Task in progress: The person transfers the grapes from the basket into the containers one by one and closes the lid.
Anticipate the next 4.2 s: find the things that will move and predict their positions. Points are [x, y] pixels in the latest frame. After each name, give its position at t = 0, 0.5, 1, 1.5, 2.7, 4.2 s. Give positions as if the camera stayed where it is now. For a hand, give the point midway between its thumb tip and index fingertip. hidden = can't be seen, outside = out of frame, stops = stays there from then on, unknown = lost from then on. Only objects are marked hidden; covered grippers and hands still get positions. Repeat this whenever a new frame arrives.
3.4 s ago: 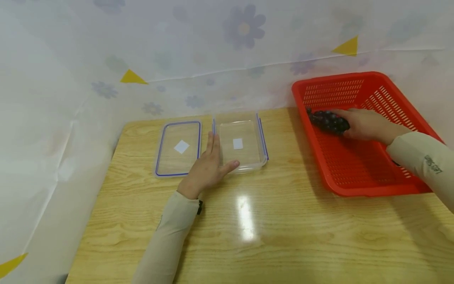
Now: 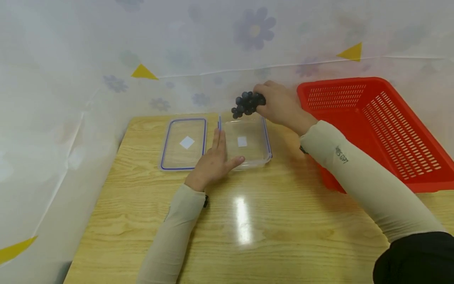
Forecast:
bunch of dark grapes: [249, 103] [231, 120] [230, 134] [231, 136] [247, 134] [247, 134]
left hand: [235, 143] [234, 143] [234, 143] [234, 143] [218, 140] [172, 133]
right hand: [259, 101] [242, 118] [240, 138] [237, 138] [216, 130] [193, 130]

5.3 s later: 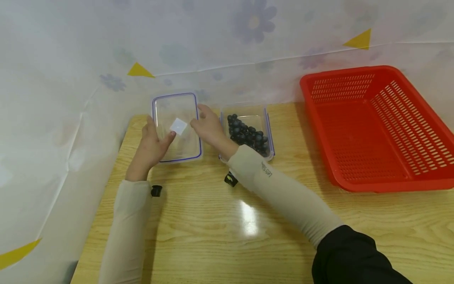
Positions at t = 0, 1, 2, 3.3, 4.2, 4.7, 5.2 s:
clear lid with blue rim: [177, 127] [192, 105] [212, 86] [239, 96] [245, 121] [244, 125] [244, 129]
left hand: [162, 122] [174, 104] [192, 102] [215, 110] [222, 124] [224, 129] [224, 135]
right hand: [198, 112] [222, 92] [247, 86] [267, 95] [265, 120] [264, 125] [263, 131]

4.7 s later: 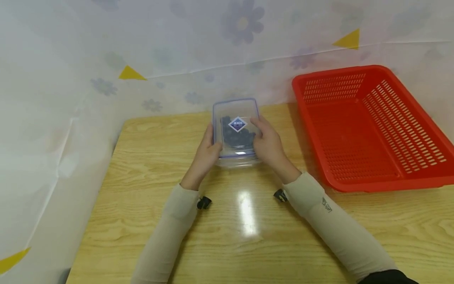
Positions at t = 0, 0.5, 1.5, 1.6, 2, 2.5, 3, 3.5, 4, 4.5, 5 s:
left hand: [217, 132] [217, 137] [218, 138] [218, 136] [223, 127] [227, 128] [228, 130] [228, 131] [228, 131] [228, 131] [225, 129]
right hand: [257, 127] [255, 132] [264, 134] [264, 133] [263, 130] [262, 127] [262, 126] [262, 125] [260, 122] [250, 122] [244, 123]

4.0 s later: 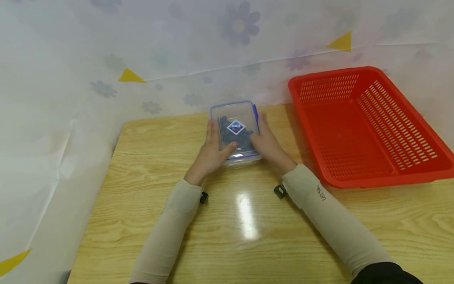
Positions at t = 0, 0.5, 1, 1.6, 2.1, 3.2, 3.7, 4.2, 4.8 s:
left hand: [226, 131] [226, 131] [223, 129] [216, 131] [214, 130] [216, 126] [220, 124] [223, 124] [228, 126]
right hand: [258, 123] [248, 122] [242, 123] [243, 124] unknown

